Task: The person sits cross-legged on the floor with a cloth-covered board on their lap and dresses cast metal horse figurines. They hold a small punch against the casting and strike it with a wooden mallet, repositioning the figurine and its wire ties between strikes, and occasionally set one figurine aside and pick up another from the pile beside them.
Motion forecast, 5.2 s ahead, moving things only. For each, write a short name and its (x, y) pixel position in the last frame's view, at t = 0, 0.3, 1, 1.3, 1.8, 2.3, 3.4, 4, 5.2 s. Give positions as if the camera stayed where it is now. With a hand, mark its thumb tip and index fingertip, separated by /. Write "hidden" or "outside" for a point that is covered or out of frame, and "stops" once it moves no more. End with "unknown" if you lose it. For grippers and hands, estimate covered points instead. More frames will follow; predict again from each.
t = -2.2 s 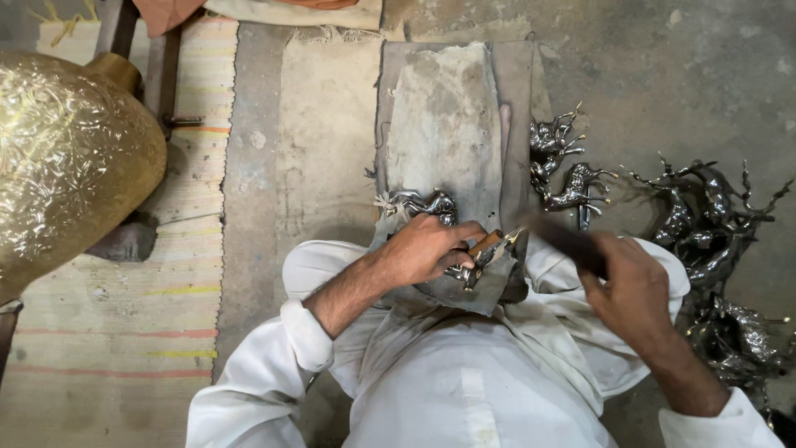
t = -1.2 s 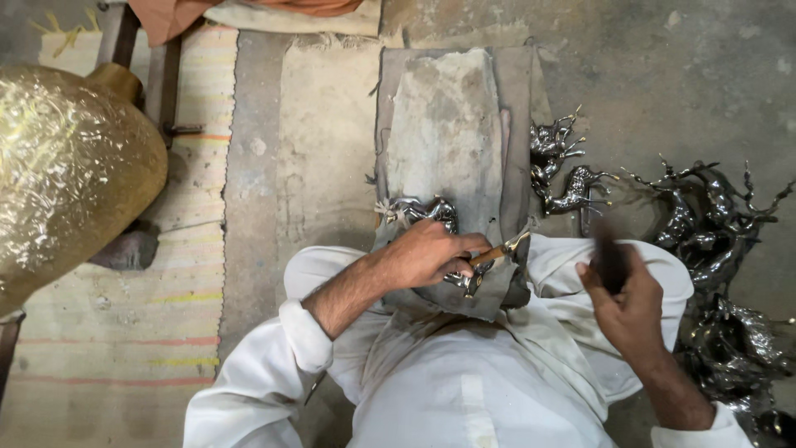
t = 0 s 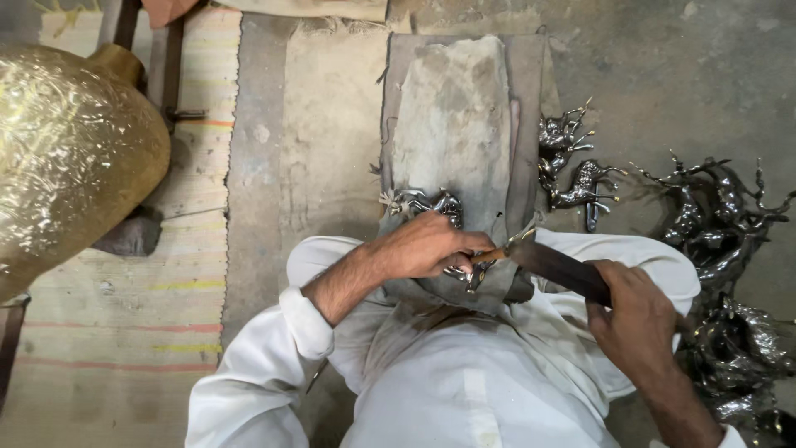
dark wooden mallet stick: (587, 281) (539, 277) (534, 229) (552, 249) (596, 239) (588, 244) (586, 267) (574, 239) (612, 198)
small orange-brown punch: (489, 255) (460, 222) (469, 174) (488, 212) (489, 219) (492, 223) (484, 203) (493, 200) (497, 204)
shiny metal animal figurine: (450, 221) (453, 233) (457, 216) (454, 202) stops
left hand: (469, 272)/(488, 251) (466, 237)/(464, 210) (471, 199)/(471, 160) (478, 232)/(491, 200) (476, 233)/(488, 209) (476, 235)/(492, 213) (478, 222)/(492, 194) (488, 227)/(490, 193) (485, 229)/(494, 198)
right hand: (588, 292)/(592, 266) (500, 304)/(536, 280) (502, 254)/(522, 235) (529, 270)/(535, 255) (584, 253)/(597, 223) (588, 260)/(603, 233) (580, 281)/(586, 254) (560, 259)/(572, 245) (589, 223)/(605, 197)

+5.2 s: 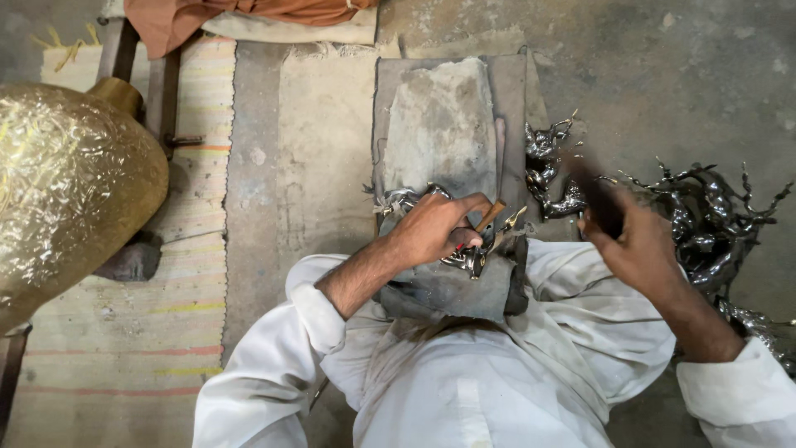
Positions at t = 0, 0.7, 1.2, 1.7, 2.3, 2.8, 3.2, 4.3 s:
dark wooden mallet stick: (602, 205) (607, 221) (589, 239) (570, 257) (578, 250) (582, 238) (576, 225) (582, 233)
small orange-brown punch: (489, 217) (491, 223) (490, 226) (486, 218) (480, 221) (471, 222) stops
left hand: (479, 241)/(486, 211) (482, 246)/(493, 212) (479, 250)/(491, 217) (477, 241)/(488, 210) (470, 236)/(487, 210) (464, 240)/(467, 211) (466, 243)/(467, 217) (455, 244)/(462, 218)
right hand: (581, 231)/(596, 205) (587, 235)/(601, 218) (592, 253)/(597, 218) (556, 282)/(563, 260) (566, 266)/(581, 248) (557, 253)/(575, 235) (577, 249)/(581, 215) (580, 246)/(586, 219)

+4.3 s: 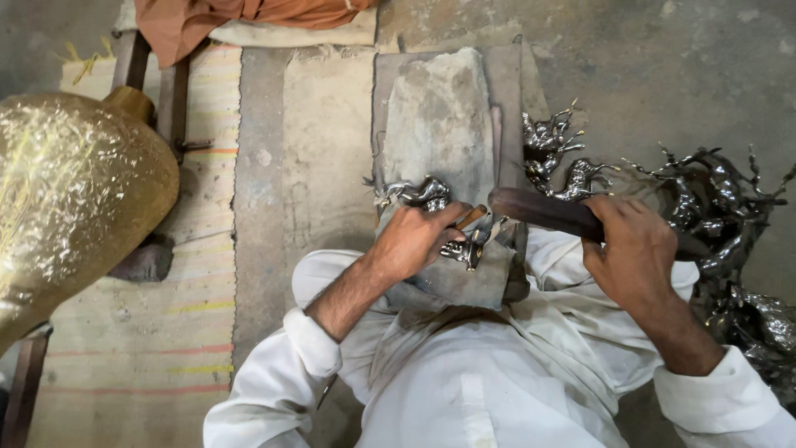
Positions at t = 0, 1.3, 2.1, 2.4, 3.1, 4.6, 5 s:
dark wooden mallet stick: (587, 221) (552, 276) (611, 248) (577, 257) (584, 261) (558, 246) (526, 184)
small orange-brown punch: (471, 218) (477, 212) (494, 231) (493, 231) (496, 235) (433, 238) (434, 234)
left hand: (459, 237)/(465, 210) (468, 235)/(479, 202) (480, 249)/(499, 222) (477, 250)/(502, 219) (480, 254)/(502, 225) (452, 240)/(436, 220) (451, 240)/(432, 221)
right hand: (586, 235)/(590, 207) (534, 296)/(535, 275) (580, 267)/(597, 244) (582, 278)/(588, 245) (572, 274)/(591, 257) (546, 272)/(550, 250) (531, 199)/(528, 170)

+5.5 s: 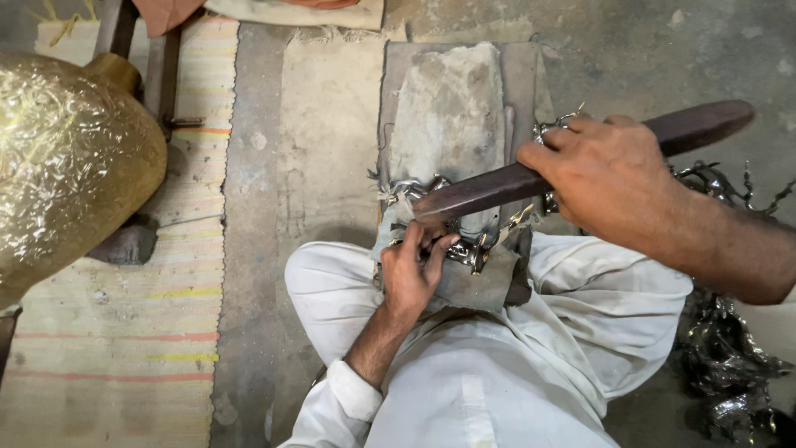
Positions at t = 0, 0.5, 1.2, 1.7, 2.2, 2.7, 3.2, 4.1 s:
dark wooden mallet stick: (585, 159) (569, 153) (571, 157) (583, 167) (565, 149) (553, 132) (569, 116) (565, 123)
small orange-brown punch: (434, 231) (438, 226) (443, 229) (439, 215) (437, 220) (437, 221) stops
right hand: (564, 179)/(541, 157) (565, 176)/(548, 149) (581, 176)/(568, 143) (574, 190)/(556, 157) (555, 177)/(530, 148) (536, 160)/(504, 134) (540, 139)/(509, 126) (547, 154)/(514, 130)

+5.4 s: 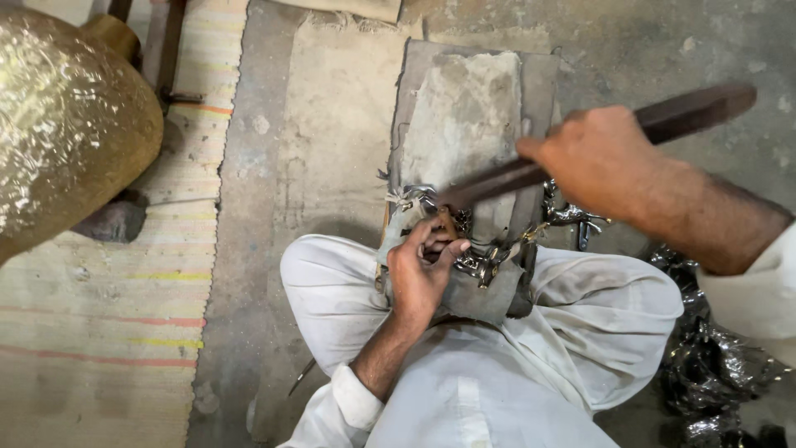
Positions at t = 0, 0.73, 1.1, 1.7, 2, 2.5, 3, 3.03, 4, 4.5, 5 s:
dark wooden mallet stick: (595, 147) (587, 184) (584, 180) (591, 166) (577, 161) (570, 152) (582, 159) (590, 160) (603, 157) (585, 187) (590, 200)
small orange-brown punch: (446, 223) (457, 234) (452, 232) (453, 230) (453, 228) (457, 229) (455, 236) (455, 236) (452, 222) (449, 233) (456, 235)
right hand: (562, 164)/(533, 148) (577, 209)/(562, 182) (572, 202)/(557, 176) (573, 186)/(560, 162) (576, 191)/(561, 162) (574, 178)/(568, 153) (575, 182)/(558, 152) (576, 183)/(556, 153) (574, 172)/(552, 150) (582, 209)/(562, 182) (585, 221)/(569, 195)

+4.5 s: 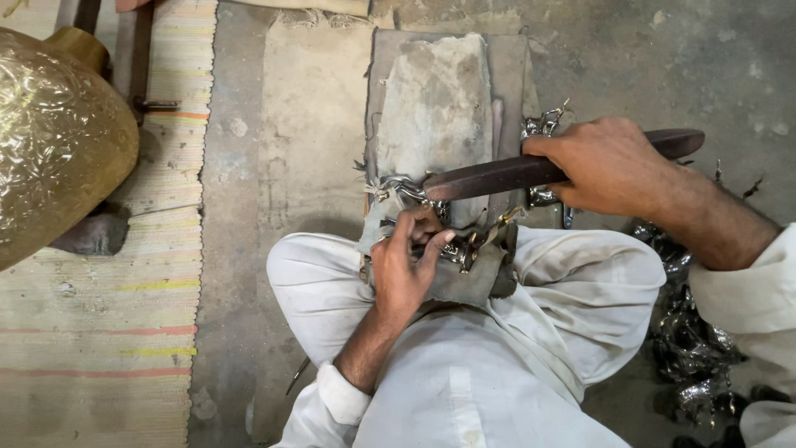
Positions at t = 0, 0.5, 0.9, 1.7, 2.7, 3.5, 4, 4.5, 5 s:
dark wooden mallet stick: (562, 164) (569, 177) (565, 173) (576, 173) (609, 158) (550, 273) (530, 271) (524, 265) (524, 250)
small orange-brown punch: (433, 220) (440, 223) (446, 224) (451, 223) (438, 221) (436, 228) (369, 200) (405, 204) (410, 197)
left hand: (447, 233)/(428, 213) (456, 238)/(441, 214) (456, 238)/(444, 212) (460, 238)/(446, 212) (452, 233)/(436, 213) (444, 222)/(437, 207) (382, 209)/(387, 205) (408, 195)/(409, 189) (410, 191)/(410, 180)
right hand: (561, 187)/(540, 162) (566, 198)/(548, 174) (558, 193)/(548, 164) (573, 194)/(555, 156) (576, 178)/(561, 157) (515, 257)/(519, 262) (494, 245)/(497, 252) (493, 239)/(492, 242) (496, 239)/(492, 235)

